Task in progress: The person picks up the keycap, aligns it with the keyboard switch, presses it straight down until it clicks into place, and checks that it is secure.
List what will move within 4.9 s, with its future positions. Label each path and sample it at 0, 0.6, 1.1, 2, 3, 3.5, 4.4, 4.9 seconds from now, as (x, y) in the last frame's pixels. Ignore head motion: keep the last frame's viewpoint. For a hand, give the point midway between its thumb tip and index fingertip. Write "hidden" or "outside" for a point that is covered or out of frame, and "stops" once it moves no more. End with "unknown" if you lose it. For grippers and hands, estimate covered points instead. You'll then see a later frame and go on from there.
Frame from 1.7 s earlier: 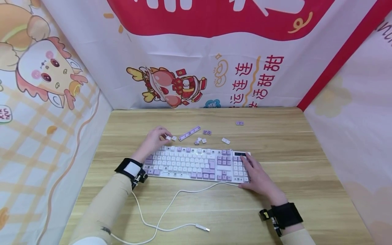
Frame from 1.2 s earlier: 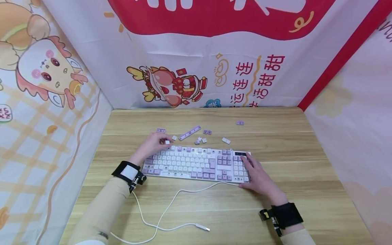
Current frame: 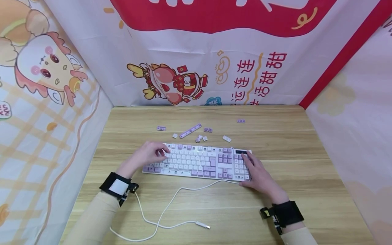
small white keycap: (168, 155) (166, 164) (167, 165) (167, 166) hidden hidden hidden hidden
left hand: (166, 156) (164, 165) (166, 165) (165, 166) (165, 165) (164, 164) (165, 158) (170, 139)

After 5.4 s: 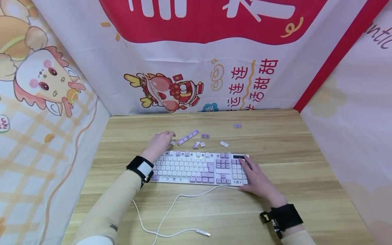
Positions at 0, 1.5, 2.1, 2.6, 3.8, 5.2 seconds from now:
small white keycap: (173, 143) (170, 142) (168, 143) (168, 146) (167, 152) (168, 153)
left hand: (171, 141) (170, 143) (169, 145) (167, 147) (166, 151) (166, 153)

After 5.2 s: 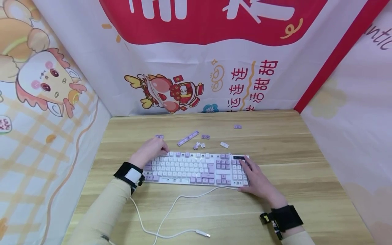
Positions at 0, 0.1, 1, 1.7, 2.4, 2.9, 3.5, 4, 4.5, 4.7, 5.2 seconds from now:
left hand: (166, 153) (166, 153) (166, 154) (166, 153) (166, 152) (164, 137) (158, 136) (159, 139) (163, 136) stops

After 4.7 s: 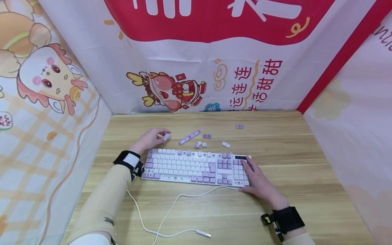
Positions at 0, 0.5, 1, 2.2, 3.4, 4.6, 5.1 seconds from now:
wide purple keycap: (166, 137) (166, 137) (163, 140) (148, 167) stops
left hand: (165, 136) (166, 137) (164, 141) (147, 168) (148, 169) (144, 167) (148, 164)

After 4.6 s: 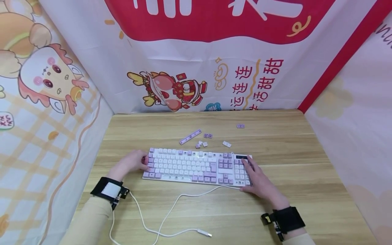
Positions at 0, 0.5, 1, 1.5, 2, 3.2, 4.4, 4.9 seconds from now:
small purple keycap: (198, 146) (198, 146) (198, 146) (198, 146) (198, 146) (196, 144) (185, 149) (185, 152)
left hand: (145, 167) (149, 164) (172, 156) (191, 145) (196, 145) (194, 146) (183, 149) (184, 151)

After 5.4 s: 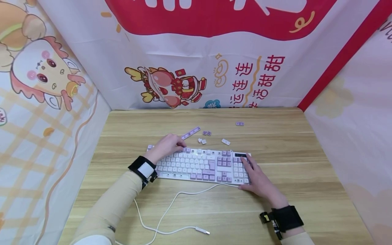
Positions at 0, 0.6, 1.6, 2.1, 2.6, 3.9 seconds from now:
left hand: (183, 148) (184, 150) (183, 150) (183, 150) (184, 148) (185, 137)

